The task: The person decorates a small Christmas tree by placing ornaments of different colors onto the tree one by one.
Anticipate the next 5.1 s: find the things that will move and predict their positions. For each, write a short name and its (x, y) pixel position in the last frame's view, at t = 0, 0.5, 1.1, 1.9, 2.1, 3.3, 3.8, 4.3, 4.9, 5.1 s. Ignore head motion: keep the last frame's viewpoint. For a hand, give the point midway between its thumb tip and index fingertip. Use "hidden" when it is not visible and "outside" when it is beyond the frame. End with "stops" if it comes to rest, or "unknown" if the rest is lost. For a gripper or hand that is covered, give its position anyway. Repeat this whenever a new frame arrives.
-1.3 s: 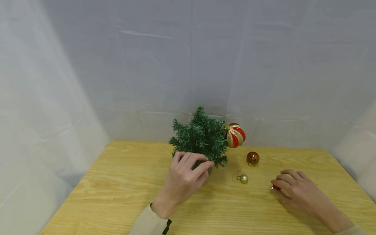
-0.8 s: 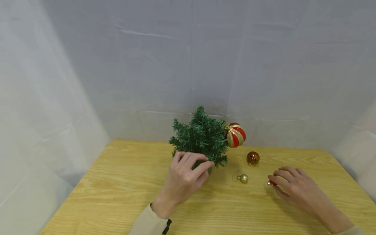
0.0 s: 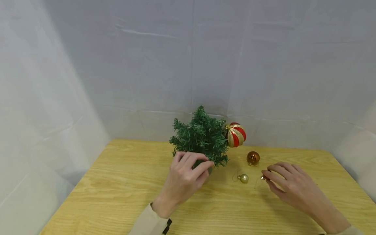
small red ball ornament: (266, 178) (261, 175) (254, 174) (245, 175) (244, 175) (246, 175) (246, 182) (244, 184) (241, 184) (239, 184)
left hand: (204, 163) (203, 163) (211, 171) (224, 181) (226, 181) (215, 177) (211, 172) stops
right hand: (257, 176) (252, 175) (245, 173) (238, 175) (236, 175) (235, 180) (232, 181) (224, 178) (221, 177) (220, 179)

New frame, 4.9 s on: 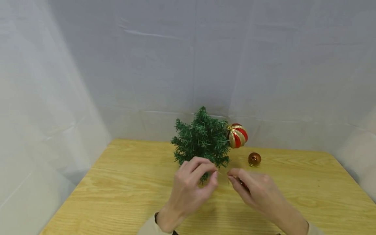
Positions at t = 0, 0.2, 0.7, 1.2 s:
small red ball ornament: (243, 185) (240, 184) (214, 180) (217, 174)
left hand: (210, 170) (211, 170) (207, 171) (200, 160)
right hand: (222, 178) (222, 180) (222, 174) (217, 162)

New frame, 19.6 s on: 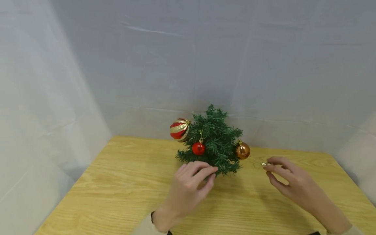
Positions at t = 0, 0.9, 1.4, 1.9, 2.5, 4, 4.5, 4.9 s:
small gold ball ornament: (266, 165) (265, 163) (257, 165) (249, 167) (235, 169) (241, 186) (215, 174) (212, 175)
left hand: (210, 170) (195, 171) (195, 172) (195, 171) (207, 170) (209, 172) (206, 169) (202, 162)
right hand: (258, 172) (255, 172) (248, 172) (239, 174) (229, 177) (219, 181) (217, 172) (215, 161)

